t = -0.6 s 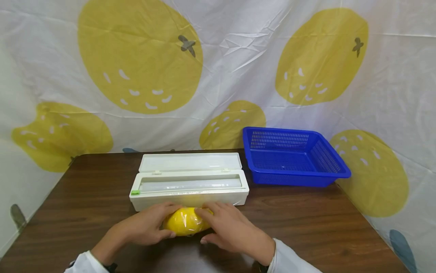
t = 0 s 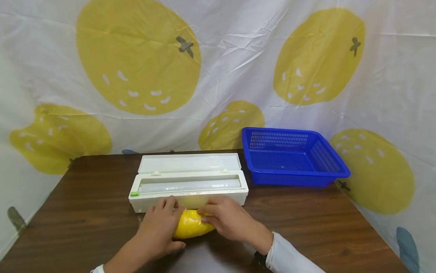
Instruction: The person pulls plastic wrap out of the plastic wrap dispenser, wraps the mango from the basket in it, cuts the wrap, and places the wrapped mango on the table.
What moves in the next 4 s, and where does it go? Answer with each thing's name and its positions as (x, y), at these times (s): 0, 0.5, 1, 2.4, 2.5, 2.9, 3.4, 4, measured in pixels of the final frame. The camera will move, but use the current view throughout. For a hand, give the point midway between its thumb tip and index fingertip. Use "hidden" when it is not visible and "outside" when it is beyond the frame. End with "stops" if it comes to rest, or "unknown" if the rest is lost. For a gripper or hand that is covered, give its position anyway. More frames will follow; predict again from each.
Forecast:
yellow mango: (190, 224) (193, 221) (193, 218) stops
clear plastic wrap sheet: (190, 214) (191, 212) (191, 210) stops
left hand: (185, 221) (185, 217) (186, 216) (187, 208) (187, 207) (186, 205) (184, 205) (189, 208)

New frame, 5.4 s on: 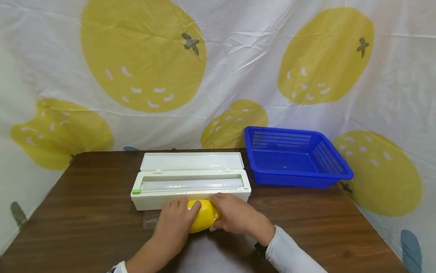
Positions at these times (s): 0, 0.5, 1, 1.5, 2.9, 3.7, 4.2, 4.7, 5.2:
left hand: (190, 208) (191, 211) (193, 210) (194, 211) (191, 213) (192, 210) (192, 214) (194, 216) (193, 211)

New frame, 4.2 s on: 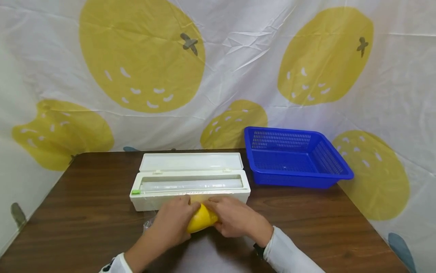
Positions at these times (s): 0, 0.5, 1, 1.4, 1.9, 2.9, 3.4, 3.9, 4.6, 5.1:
left hand: (191, 215) (193, 217) (193, 212) (193, 208) (191, 208) (189, 208) (191, 211) (188, 207) stops

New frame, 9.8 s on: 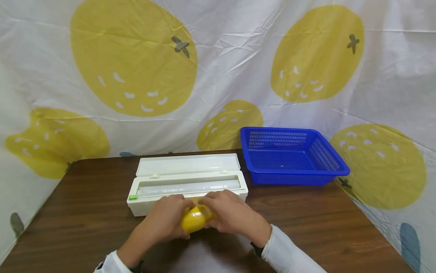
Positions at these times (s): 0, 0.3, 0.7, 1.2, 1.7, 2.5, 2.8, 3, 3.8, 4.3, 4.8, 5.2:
yellow mango: (196, 218) (194, 216) (191, 217) (189, 217) (187, 218) (192, 217) stops
left hand: (190, 217) (191, 213) (192, 210) (192, 208) (192, 208) (189, 212) stops

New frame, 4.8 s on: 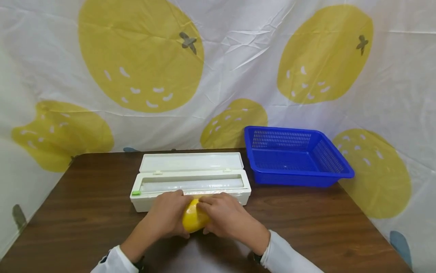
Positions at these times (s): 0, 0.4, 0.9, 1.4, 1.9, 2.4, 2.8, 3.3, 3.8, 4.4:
right hand: (200, 213) (200, 212) (199, 210) (199, 210) (200, 211) (200, 213) (199, 212) (200, 211) (201, 207) (200, 203)

